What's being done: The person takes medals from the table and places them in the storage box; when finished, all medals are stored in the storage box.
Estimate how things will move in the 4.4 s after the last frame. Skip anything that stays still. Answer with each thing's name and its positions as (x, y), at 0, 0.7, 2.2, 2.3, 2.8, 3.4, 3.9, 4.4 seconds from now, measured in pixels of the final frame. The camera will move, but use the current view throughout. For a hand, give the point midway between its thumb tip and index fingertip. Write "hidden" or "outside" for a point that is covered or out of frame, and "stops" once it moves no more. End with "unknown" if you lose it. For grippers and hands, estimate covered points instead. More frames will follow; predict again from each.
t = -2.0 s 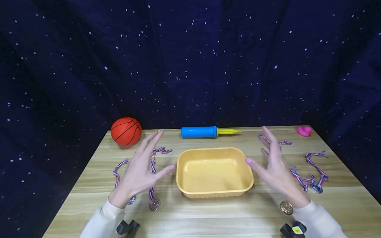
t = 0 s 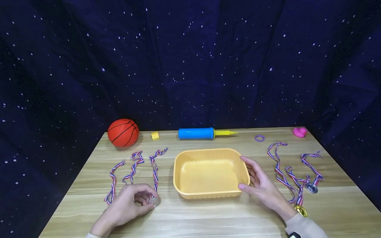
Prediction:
silver medal with striped ribbon: (154, 200) (153, 174) (166, 87) (173, 85) (217, 115) (225, 159) (224, 180) (221, 182)
left hand: (154, 200) (151, 172) (163, 86) (171, 85) (213, 113) (219, 157) (219, 175) (217, 161)

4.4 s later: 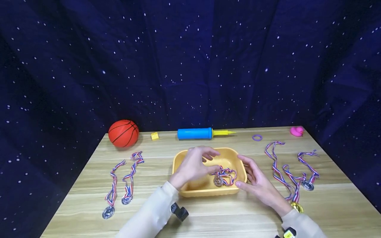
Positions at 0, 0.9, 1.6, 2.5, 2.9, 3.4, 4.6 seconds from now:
silver medal with striped ribbon: (127, 199) (127, 199) (127, 199) (132, 197) (133, 196) (135, 193) (132, 173)
left hand: (215, 159) (155, 147) (134, 179) (133, 195) (134, 196) (136, 194) (132, 172)

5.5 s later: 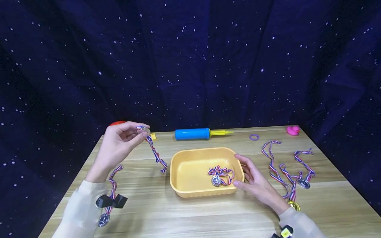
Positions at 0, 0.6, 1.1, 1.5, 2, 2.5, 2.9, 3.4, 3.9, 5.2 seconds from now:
silver medal with striped ribbon: (145, 132) (173, 106) (202, 132) (206, 157) (208, 178) (204, 185) stops
left hand: (146, 131) (173, 107) (200, 134) (204, 157) (205, 177) (202, 175) (192, 154) (163, 147) (135, 166) (113, 212)

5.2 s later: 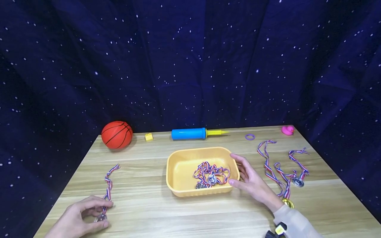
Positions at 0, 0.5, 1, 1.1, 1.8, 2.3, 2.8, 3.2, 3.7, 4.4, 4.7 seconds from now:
silver medal with striped ribbon: (102, 219) (105, 217) (105, 211) (105, 210) (109, 199) (115, 186) (122, 171) (128, 155) (146, 132) (179, 141) (184, 155)
left hand: (109, 212) (107, 214) (110, 208) (110, 207) (111, 195) (116, 182) (122, 168) (129, 154) (146, 132) (179, 141) (184, 154)

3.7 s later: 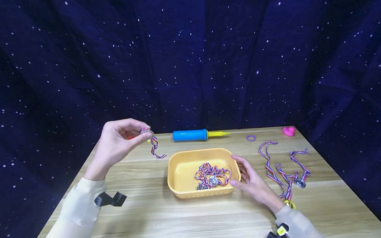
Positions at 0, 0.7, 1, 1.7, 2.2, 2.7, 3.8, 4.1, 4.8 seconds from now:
silver medal with striped ribbon: (148, 134) (180, 142) (185, 156) (191, 174) (191, 179) stops
left hand: (147, 133) (180, 143) (185, 155) (191, 174) (191, 180) (189, 172) (172, 170) stops
right hand: (227, 167) (227, 167) (227, 167) (227, 167) (227, 167) (227, 167) (226, 169) (227, 167) (275, 150)

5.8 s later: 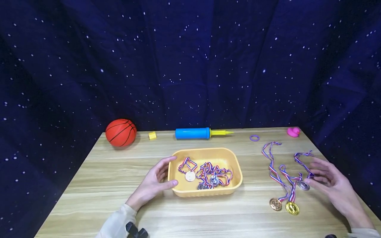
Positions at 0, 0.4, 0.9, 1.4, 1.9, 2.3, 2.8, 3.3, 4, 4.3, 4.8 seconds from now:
silver medal with striped ribbon: (304, 186) (304, 184) (304, 184) (306, 180) (306, 178) (308, 169) (308, 144) (304, 121) (260, 111) (237, 113) (210, 128)
right hand: (302, 168) (296, 178) (296, 184) (297, 176) (298, 176) (301, 166) (302, 142) (299, 118) (255, 108) (233, 111) (208, 124)

